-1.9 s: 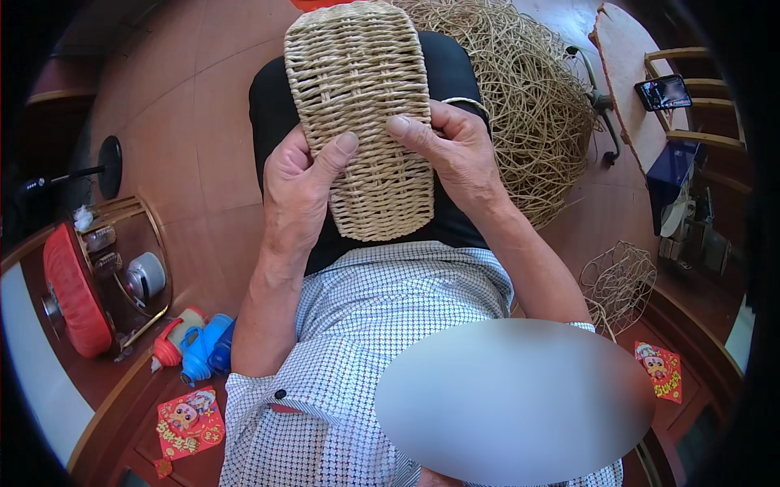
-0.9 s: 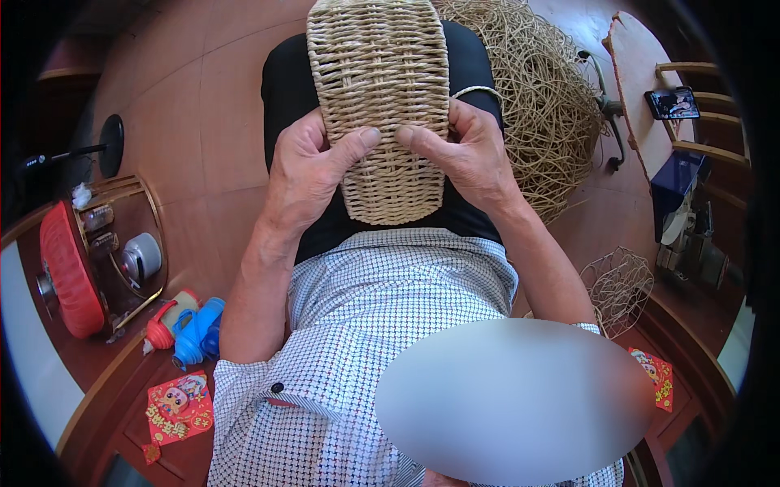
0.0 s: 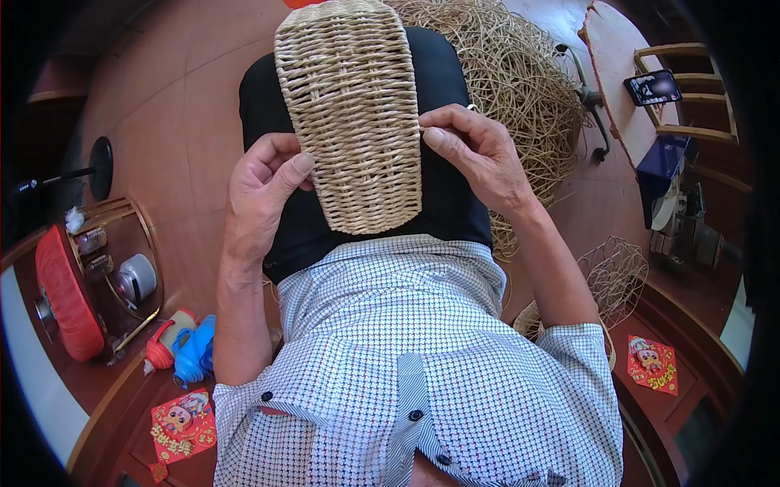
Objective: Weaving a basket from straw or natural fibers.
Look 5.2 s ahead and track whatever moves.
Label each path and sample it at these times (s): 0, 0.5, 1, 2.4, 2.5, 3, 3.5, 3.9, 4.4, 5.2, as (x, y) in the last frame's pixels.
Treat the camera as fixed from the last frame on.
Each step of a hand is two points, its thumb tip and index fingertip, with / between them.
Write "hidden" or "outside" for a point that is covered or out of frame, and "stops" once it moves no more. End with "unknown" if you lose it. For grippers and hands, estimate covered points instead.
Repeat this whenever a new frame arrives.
partly woven wire-frame basket: (353, 112) (359, 110) (355, 108) (379, 62) (381, 61) (355, 90) (357, 91) (348, 88) (339, 94) (334, 94)
orange-handled scissors: hidden hidden hidden (356, 228) (347, 227) hidden hidden hidden (244, 225) (404, 191)
left hand: (309, 155)/(313, 144) (288, 155)/(295, 145) (267, 154)/(276, 146) (352, 235)/(354, 234) (361, 218)/(363, 217) (351, 201)/(350, 204) (324, 228)/(320, 231) (293, 195)/(292, 197) (283, 257)/(287, 259) (438, 217)/(436, 230)
right hand: (430, 133)/(420, 126) (431, 117)/(427, 117) (430, 123)/(433, 127) (499, 112)/(513, 122) (491, 117)/(504, 125) (458, 131)/(479, 141) (459, 136)/(480, 143) (443, 131)/(456, 142) (434, 119)/(441, 130) (442, 123)/(446, 132)

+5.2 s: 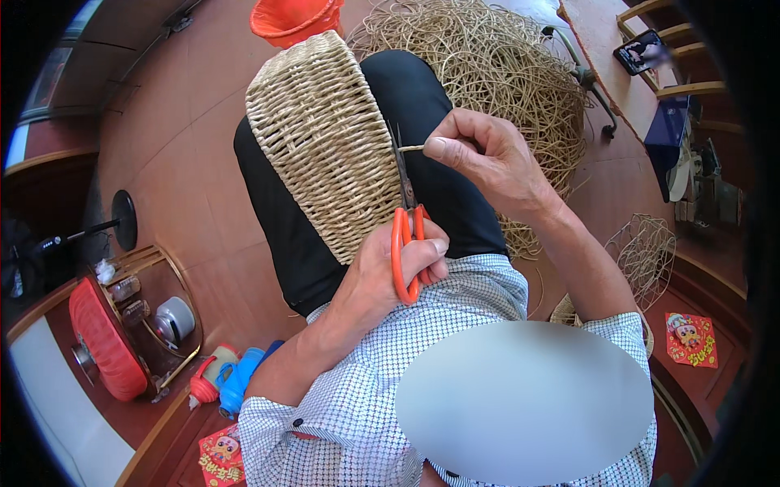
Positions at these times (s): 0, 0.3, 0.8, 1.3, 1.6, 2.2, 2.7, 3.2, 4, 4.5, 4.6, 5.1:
partly woven wire-frame basket: (323, 140) (324, 138) (337, 152) (337, 152) (337, 152) (337, 152) (370, 116) (368, 111) (393, 4) outside outside (284, 18)
orange-handled scissors: (407, 219) (408, 212) (425, 236) (363, 171) (181, 246) (206, 321) (265, 319) (231, 287) hidden hidden hidden hidden
short straw cord: (414, 149) (413, 150) (443, 135) (462, 154) (270, 211) (277, 249) (289, 268) (277, 271) hidden hidden hidden hidden
left hand: (442, 241)/(444, 251) (442, 227)/(444, 230) (445, 258)/(448, 263) (416, 205)/(433, 185) (205, 250)/(208, 234) (209, 305)/(210, 311) (275, 314)/(277, 315) (241, 282)/(234, 283) (237, 223)/(246, 215) (276, 93)/(313, 87) (260, 73)/(298, 74) (190, 78)/(171, 91)
right hand: (433, 145)/(441, 152) (431, 147)/(439, 155) (463, 132)/(462, 146) (571, 29)/(555, 35) (527, 56)/(507, 62) (446, 134)/(418, 123) (439, 143)/(432, 119) (430, 120)/(423, 110) (534, 39)/(505, 47) (521, 35)/(477, 32) (509, 40)/(458, 34) (489, 35)/(478, 18)

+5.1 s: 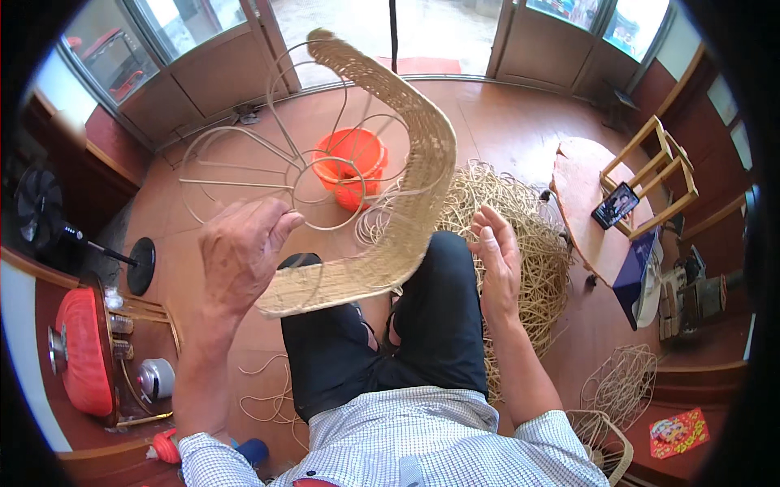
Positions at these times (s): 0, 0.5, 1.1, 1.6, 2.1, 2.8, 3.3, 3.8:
partly woven wire-frame basket: (360, 189) (399, 241) (374, 264) (344, 237) (338, 227) (345, 262) (353, 269) (355, 280)
left hand: (300, 217)/(282, 217) (336, 271)/(328, 263) (251, 252)/(244, 222) (216, 170)/(223, 193) (235, 178)/(236, 208) (255, 182)/(250, 201) (268, 193)/(261, 209) (285, 211)/(278, 227)
right hand: (488, 227)/(485, 208) (467, 234)/(471, 215) (465, 253)/(471, 230) (446, 252)/(462, 223) (424, 276)/(436, 249) (436, 259)/(451, 248) (457, 191)/(468, 180) (436, 204)/(440, 208)

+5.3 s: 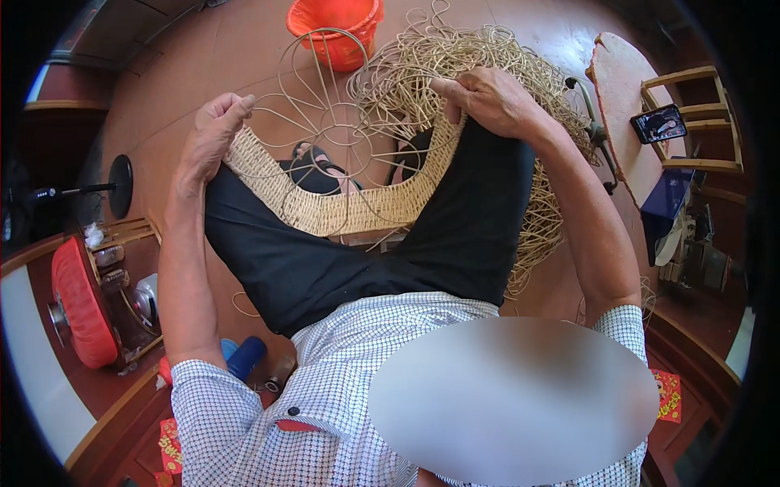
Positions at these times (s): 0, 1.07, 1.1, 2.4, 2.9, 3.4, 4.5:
long straw cord: hidden (517, 163) (517, 164) (489, 195) (412, 177) (441, 221) (410, 191)
left hand: (253, 95)/(247, 117) (170, 139)/(178, 138) (169, 140)/(178, 139) (343, 207)/(345, 220) (86, 264)/(91, 257) (113, 195)/(125, 172) (75, 258)/(81, 251)
right hand: (435, 83)/(463, 116) (517, 169)/(517, 161) (513, 171)/(514, 163) (618, 153)/(612, 148) (603, 144)/(595, 141) (580, 121)/(553, 116) (583, 171)/(579, 169)

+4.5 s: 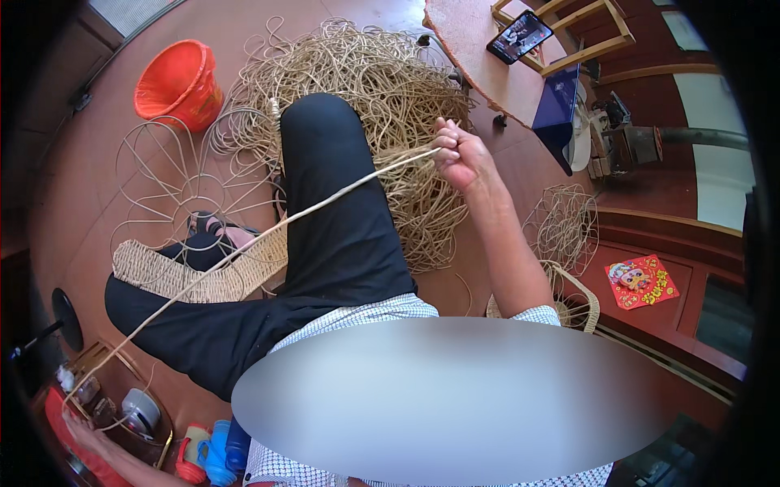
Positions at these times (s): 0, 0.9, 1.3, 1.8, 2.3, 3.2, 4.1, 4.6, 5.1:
long straw cord: (274, 228) (219, 374) (224, 342) (234, 295) (255, 279) (208, 367) (200, 200) (187, 206) (146, 298)
left hand: (59, 412)/(60, 404) (173, 315)/(164, 299) (173, 312)/(167, 296) (226, 298)/(226, 280) (245, 286)/(246, 273) (205, 203)/(204, 204) (195, 201)/(190, 196) (201, 232)/(196, 228) (182, 182)/(176, 183)
right hand: (448, 120)/(441, 120) (281, 266)/(275, 252) (241, 350)/(221, 332) (249, 308)/(253, 295) (269, 279)/(267, 276) (217, 194)/(214, 195) (210, 192)/(209, 193) (206, 188)/(214, 190) (198, 190)/(204, 183)

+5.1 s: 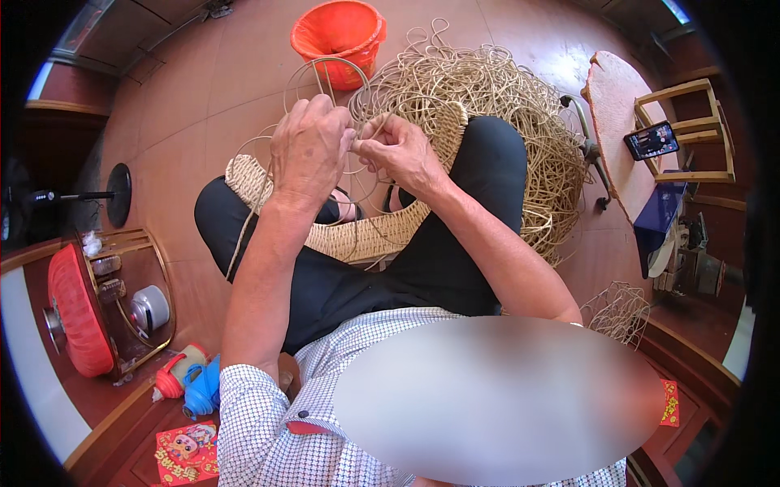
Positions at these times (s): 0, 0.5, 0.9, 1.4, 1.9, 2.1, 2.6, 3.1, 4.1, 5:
partly woven wire-frame basket: (347, 185) (348, 187) (347, 188) (346, 184) (346, 189) (344, 191) (341, 190) (325, 195) (338, 187) (343, 188)
long straw cord: (253, 213) (289, 193) (289, 194) (282, 186) (285, 177) (279, 167) (262, 229) (249, 247) (262, 239) (285, 190)
left hand: (350, 129)/(344, 128) (350, 186)/(335, 156) (367, 170)/(343, 142) (351, 180)/(350, 167) (350, 190)/(346, 180) (344, 196)/(341, 183) (191, 329)/(178, 315) (164, 369)/(156, 364) (134, 344)/(129, 341) (327, 210)/(313, 187)
right hand: (359, 144)/(364, 141) (360, 146)/(361, 150) (371, 158)/(368, 161) (356, 151)/(363, 156) (366, 169)/(368, 142) (360, 165)/(361, 149) (356, 149)/(358, 142) (351, 144)/(359, 135) (351, 145)/(353, 138) (362, 156)/(361, 148)

